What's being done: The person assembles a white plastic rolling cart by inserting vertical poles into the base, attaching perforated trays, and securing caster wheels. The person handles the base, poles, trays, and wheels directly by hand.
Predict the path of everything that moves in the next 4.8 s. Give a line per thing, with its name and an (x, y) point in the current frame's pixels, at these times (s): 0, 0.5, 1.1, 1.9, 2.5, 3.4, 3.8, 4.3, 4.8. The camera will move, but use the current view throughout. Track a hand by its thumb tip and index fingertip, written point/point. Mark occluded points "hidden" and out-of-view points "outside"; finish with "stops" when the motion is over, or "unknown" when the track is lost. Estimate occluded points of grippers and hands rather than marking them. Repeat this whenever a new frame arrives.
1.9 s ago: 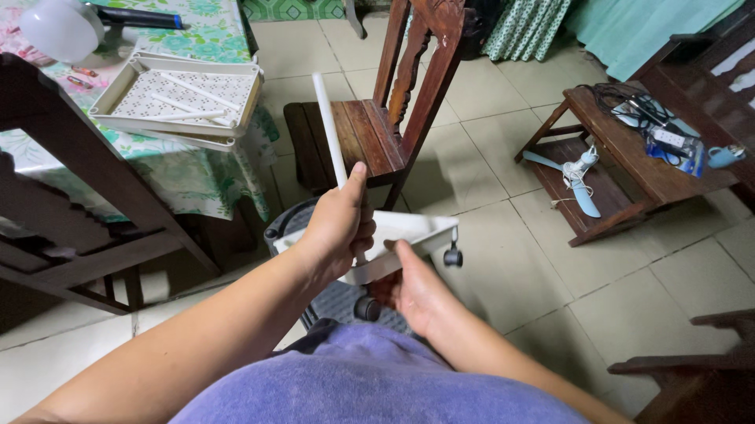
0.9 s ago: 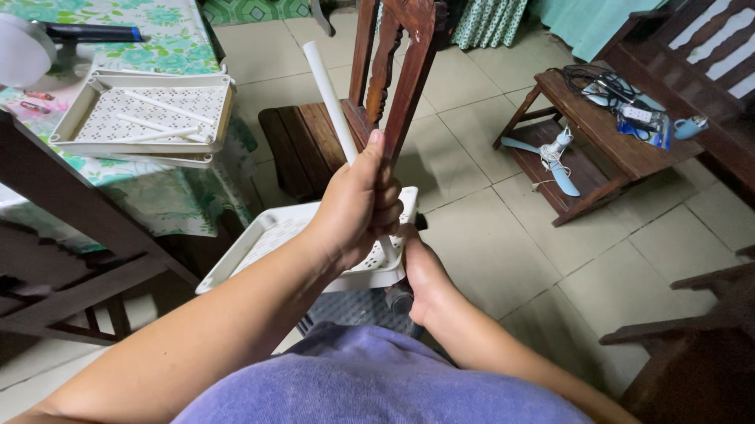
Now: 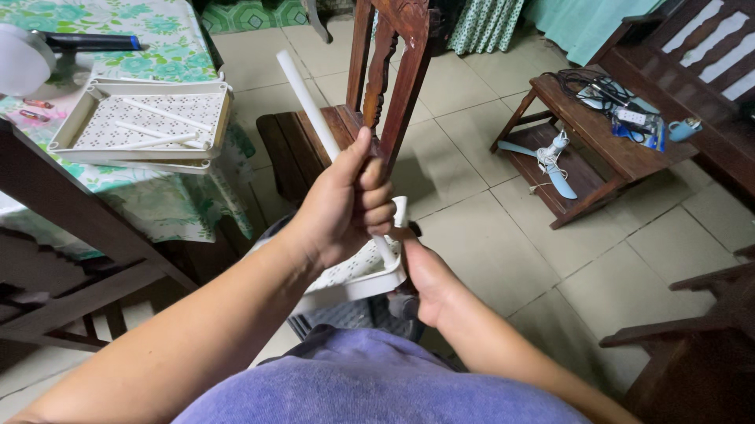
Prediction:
white perforated base tray with casters: (348, 269) (407, 209) (339, 294) (405, 227) (357, 267) (336, 290) (388, 214) (384, 206) (376, 243)
white plastic pole: (336, 159) (310, 200) (336, 166) (329, 237) (331, 188) (318, 162) (307, 189) (289, 225) (284, 224)
black caster wheel: (403, 305) (413, 305) (424, 305) (426, 301) (427, 299) (413, 297) (421, 297) (430, 297) (439, 297)
black caster wheel: (479, 206) (479, 198) (474, 196) (468, 194) (426, 214) (435, 202) (440, 196) (459, 166) (459, 211)
left hand: (364, 128)/(355, 185) (317, 175)/(335, 202) (364, 133)/(348, 196) (335, 203)/(343, 234) (332, 131)/(337, 189) (356, 149)/(362, 207) (322, 169)/(341, 213) (299, 200)/(313, 228) (294, 203)/(300, 220)
right hand: (388, 226)/(369, 241) (397, 230)/(414, 229) (395, 228)/(374, 247) (415, 237)/(427, 236) (406, 230)/(392, 240) (387, 225)/(363, 242) (392, 225)/(396, 227) (412, 217)/(422, 216) (435, 228)/(431, 236)

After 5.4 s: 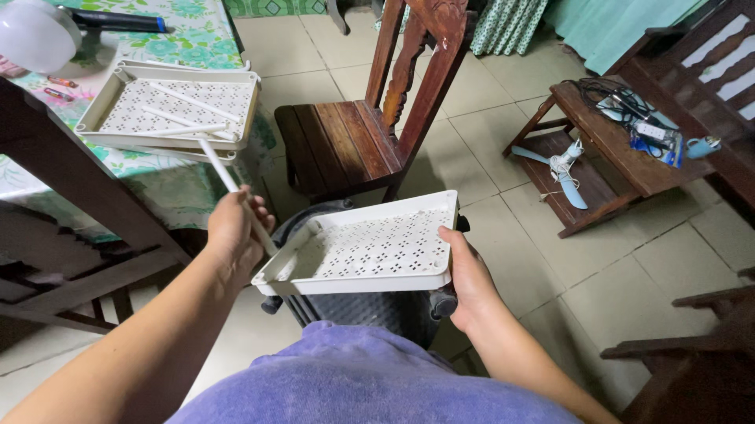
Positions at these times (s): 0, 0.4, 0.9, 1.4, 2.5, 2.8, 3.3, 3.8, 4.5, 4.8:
white perforated base tray with casters: (366, 247) (353, 245) (328, 246) (314, 245) (381, 218) (379, 228) (347, 222) (346, 212) (356, 216) (357, 215)
white plastic pole: (238, 197) (192, 168) (193, 98) (197, 103) stops
black caster wheel: (442, 304) (425, 303) (402, 309) (384, 306) (437, 185) (420, 180) (384, 182) (385, 186) (411, 158) (402, 147)
black caster wheel: (462, 224) (448, 224) (426, 225) (409, 229) (474, 150) hidden hidden hidden hidden (450, 132)
left hand: (243, 193)/(249, 193) (203, 173)/(180, 158) (185, 101)/(165, 89) (219, 186)/(226, 187) (372, 205)/(378, 212) (354, 180)/(359, 192) (331, 157)/(325, 185) (331, 155)/(319, 186) (355, 165)/(343, 189) (341, 160)/(347, 186)
right hand: (444, 229)/(423, 233) (428, 228)/(405, 232) (405, 232)/(388, 237) (391, 231)/(374, 238) (420, 196)/(421, 195) (408, 196)/(410, 193) (390, 200)/(382, 188) (387, 173)/(378, 182) (395, 164)/(405, 151) (394, 165)/(403, 168)

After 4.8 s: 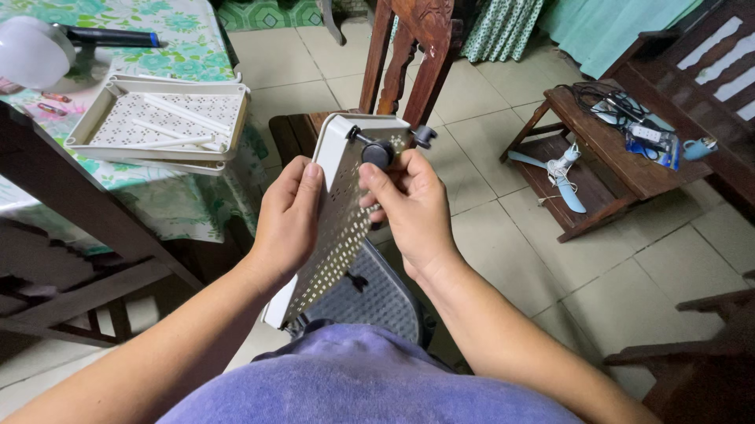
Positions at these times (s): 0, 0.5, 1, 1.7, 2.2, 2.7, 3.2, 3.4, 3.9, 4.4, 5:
white perforated base tray with casters: (333, 221) (345, 233) (394, 234) (393, 245) (394, 243) (390, 248) (404, 244) (408, 241) (408, 242) (408, 226) (405, 214)
black caster wheel: (375, 153) (348, 191) (358, 159) (366, 172) (364, 174) (363, 182) (355, 189) hidden hidden hidden (362, 191)
black caster wheel: (422, 137) (461, 268) (395, 313) (401, 321) (392, 317) (395, 321) (401, 326) (409, 325) (413, 326) (418, 313) (418, 305)
left hand: (315, 168)/(323, 193) (313, 160)/(325, 186) (356, 183)/(351, 151) (378, 185)/(366, 185) (368, 173)/(368, 182) (371, 183)/(365, 188) (377, 184)/(375, 196) (376, 188)/(375, 205) (380, 197)/(372, 202) (382, 188)/(386, 196) (364, 165)/(364, 207)
right hand: (367, 171)/(377, 173) (385, 201)/(387, 173) (385, 197)/(380, 183) (391, 208)/(388, 190) (390, 208)/(384, 186) (389, 214)/(382, 198) (389, 224)/(386, 206) (390, 229)/(383, 209) (392, 229)/(382, 210) (398, 224)/(395, 210) (400, 216)/(398, 205)

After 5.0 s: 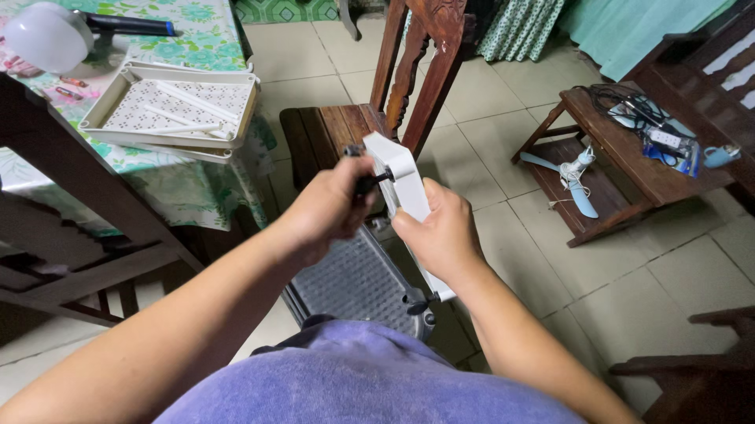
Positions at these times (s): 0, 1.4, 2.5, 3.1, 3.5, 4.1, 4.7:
white perforated base tray with casters: (406, 210) (387, 181) (393, 195) (360, 222) (355, 217) (376, 193) (459, 207)
black caster wheel: (363, 184) (346, 216) (362, 209) (301, 156) (280, 150) (321, 174) (378, 207)
black caster wheel: (415, 302) (428, 293) (425, 302) (367, 305) (356, 299) (406, 308) (493, 288)
left hand: (367, 158)/(364, 200) (365, 194)/(359, 210) (356, 184)/(369, 206) (311, 168)/(307, 153) (294, 156)/(282, 133) (341, 179)/(339, 180) (369, 204)/(381, 207)
right hand: (401, 212)/(399, 200) (400, 225)/(402, 210) (393, 225)/(382, 204) (335, 186)/(333, 168) (322, 179)/(316, 157) (368, 201)/(374, 179) (502, 181)/(502, 166)

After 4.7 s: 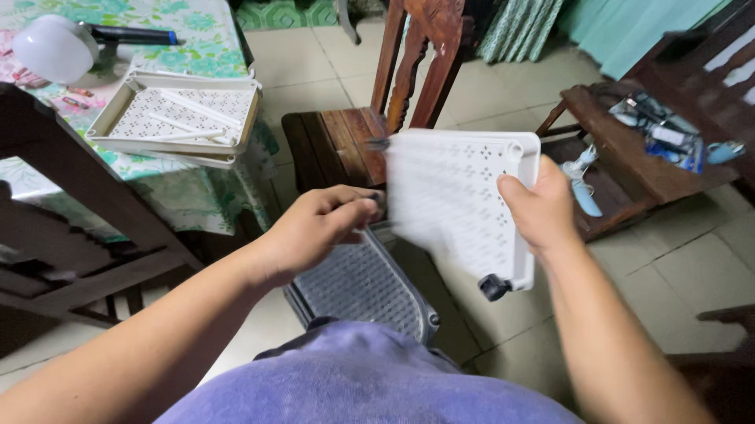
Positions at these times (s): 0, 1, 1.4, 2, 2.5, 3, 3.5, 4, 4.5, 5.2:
white perforated base tray with casters: (458, 206) (409, 245) (398, 246) (380, 235) (374, 231) (385, 235) (412, 258) (405, 244) (425, 211) (451, 177)
black caster wheel: (375, 203) (256, 183) (210, 134) (210, 127) (215, 130) stops
black caster wheel: (493, 286) (430, 318) (416, 322) (411, 312) (401, 302) (409, 272) (380, 227) (391, 218) (377, 213) (381, 204)
left hand: (368, 203)/(380, 206) (270, 184)/(260, 177) (219, 143)/(205, 132) (218, 139)/(206, 134) (217, 137)/(204, 128) (290, 212)/(291, 207) (383, 248)/(386, 230) (411, 239)/(402, 222) (402, 215)/(401, 230) (390, 213)/(384, 212)
right hand: (500, 180)/(499, 164) (454, 210)/(449, 193) (451, 213)/(449, 194) (456, 205)/(450, 186) (444, 199)/(436, 183) (458, 194)/(445, 184) (468, 206)/(458, 208) (423, 223)/(410, 220) (411, 223)/(401, 219) (410, 216)/(403, 214)

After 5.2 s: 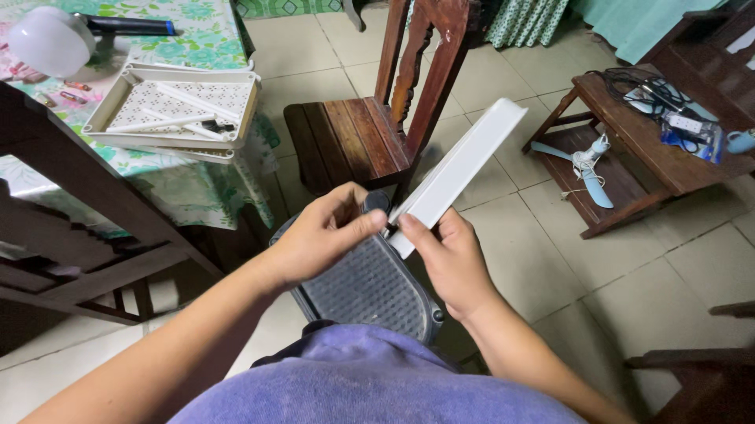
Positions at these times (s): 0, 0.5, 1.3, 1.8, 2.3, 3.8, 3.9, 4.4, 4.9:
white perforated base tray with casters: (451, 177) (391, 236) (410, 213) (370, 245) (433, 193) (413, 218) (411, 220) (422, 217) (421, 217)
black caster wheel: (375, 206) (374, 208) (354, 190) (345, 201) (350, 221) (364, 203) (367, 199) stops
left hand: (384, 217)/(379, 214) (380, 229)/(379, 206) (372, 191)/(368, 212) (382, 199)/(376, 210) (372, 229)/(364, 241) (355, 196)/(358, 175) (335, 160)/(353, 165) (355, 192)/(364, 181) (354, 205)/(370, 177)
right hand: (406, 217)/(400, 215) (416, 213)/(400, 208) (405, 211)/(399, 211) (392, 221)/(386, 218) (373, 247)/(374, 245) (402, 217)/(395, 217) stops

